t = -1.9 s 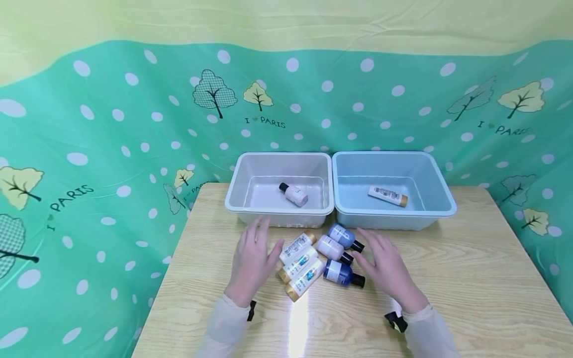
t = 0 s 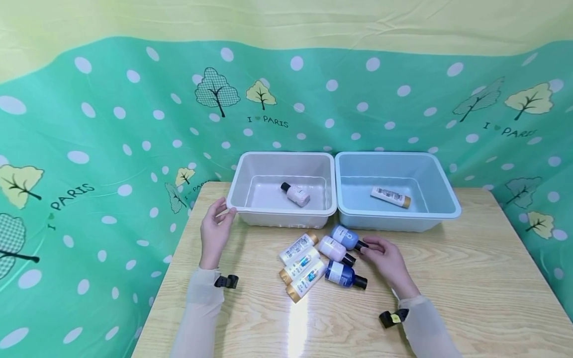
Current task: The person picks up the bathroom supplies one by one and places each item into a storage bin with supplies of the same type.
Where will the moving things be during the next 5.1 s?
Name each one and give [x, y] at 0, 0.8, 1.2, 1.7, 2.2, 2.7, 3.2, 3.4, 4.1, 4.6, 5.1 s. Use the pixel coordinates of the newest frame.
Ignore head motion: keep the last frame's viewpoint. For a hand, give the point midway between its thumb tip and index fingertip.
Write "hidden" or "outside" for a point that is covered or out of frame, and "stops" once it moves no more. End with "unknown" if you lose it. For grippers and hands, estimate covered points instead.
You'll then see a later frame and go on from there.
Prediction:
light blue bottle with black cap: [348, 239] [351, 240] [347, 237] [336, 212] [314, 178] [288, 156] [285, 168] [287, 174] [267, 197] stops
right hand: [362, 246] [368, 244] [366, 239] [356, 212] [334, 173] [303, 148] [293, 158] [293, 162] [305, 155] [339, 196] [348, 230]

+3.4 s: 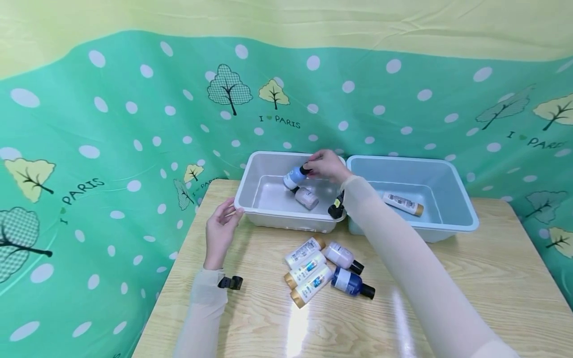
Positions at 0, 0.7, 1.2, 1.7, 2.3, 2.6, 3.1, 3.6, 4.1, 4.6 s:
light blue bottle with black cap: [297, 176] [277, 201] stops
pale pink bottle with black cap: [343, 258] [343, 258] [343, 258] [343, 258] [343, 258] [343, 258] [344, 256] [345, 255] [345, 249] [341, 231]
right hand: [304, 164] [318, 158] [352, 203] [359, 237] [357, 255] [356, 261] [354, 263] [358, 260] [360, 254] [358, 235]

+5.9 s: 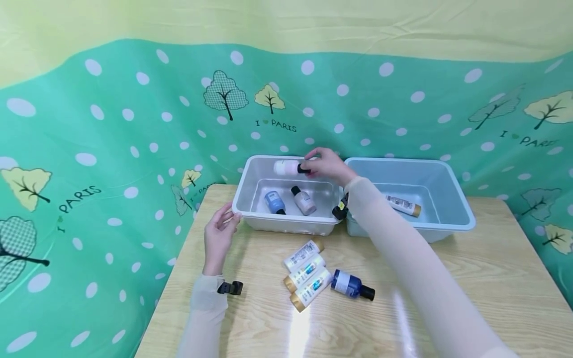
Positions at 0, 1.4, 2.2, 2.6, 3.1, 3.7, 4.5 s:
pale pink bottle with black cap: [290, 168] [287, 201] stops
right hand: [301, 163] [326, 171] [357, 230] [362, 249] [363, 274] [361, 287] [365, 272]

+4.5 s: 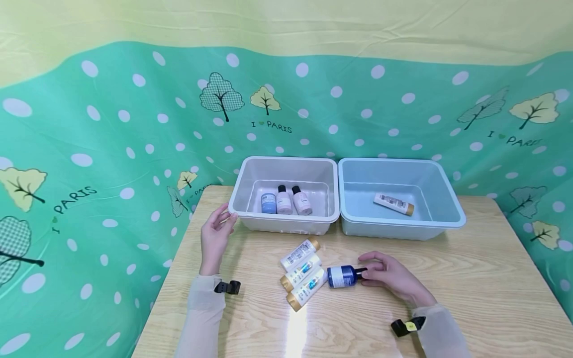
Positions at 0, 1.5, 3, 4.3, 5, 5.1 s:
dark blue bottle with black cap: [346, 276] [333, 208] [292, 185] [302, 193] stops
right hand: [360, 270] [352, 200] [296, 161] [318, 170] [333, 201] [334, 205]

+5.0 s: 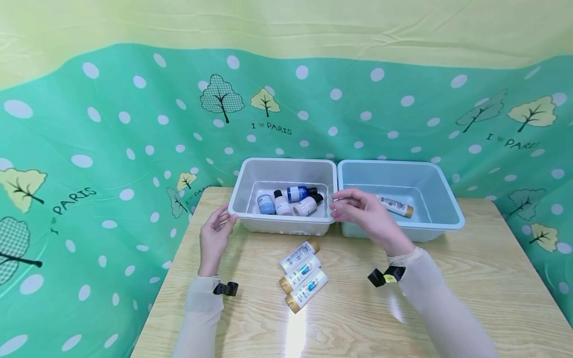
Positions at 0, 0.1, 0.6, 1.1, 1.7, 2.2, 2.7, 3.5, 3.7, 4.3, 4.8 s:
left hand: [227, 210] [227, 209] [227, 212] [243, 230] [273, 245] [282, 252] [282, 256] [285, 263] [286, 264] [284, 262] [281, 252]
right hand: [332, 202] [333, 206] [345, 224] [370, 225] [416, 221] [453, 215] [465, 217] stops

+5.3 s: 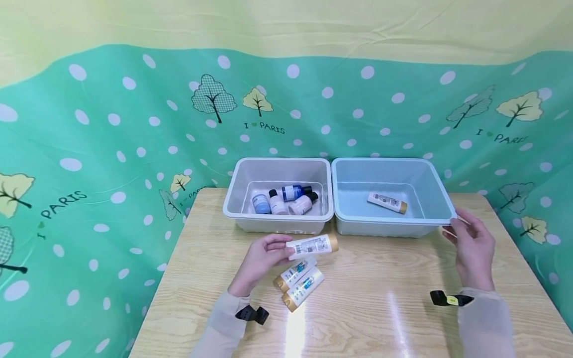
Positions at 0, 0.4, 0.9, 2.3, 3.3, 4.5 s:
white tube with gold cap: [312, 247] [326, 229] [351, 196] [374, 194] hidden hidden
left hand: [289, 247] [302, 230] [328, 194] [373, 170] [350, 181] [296, 257]

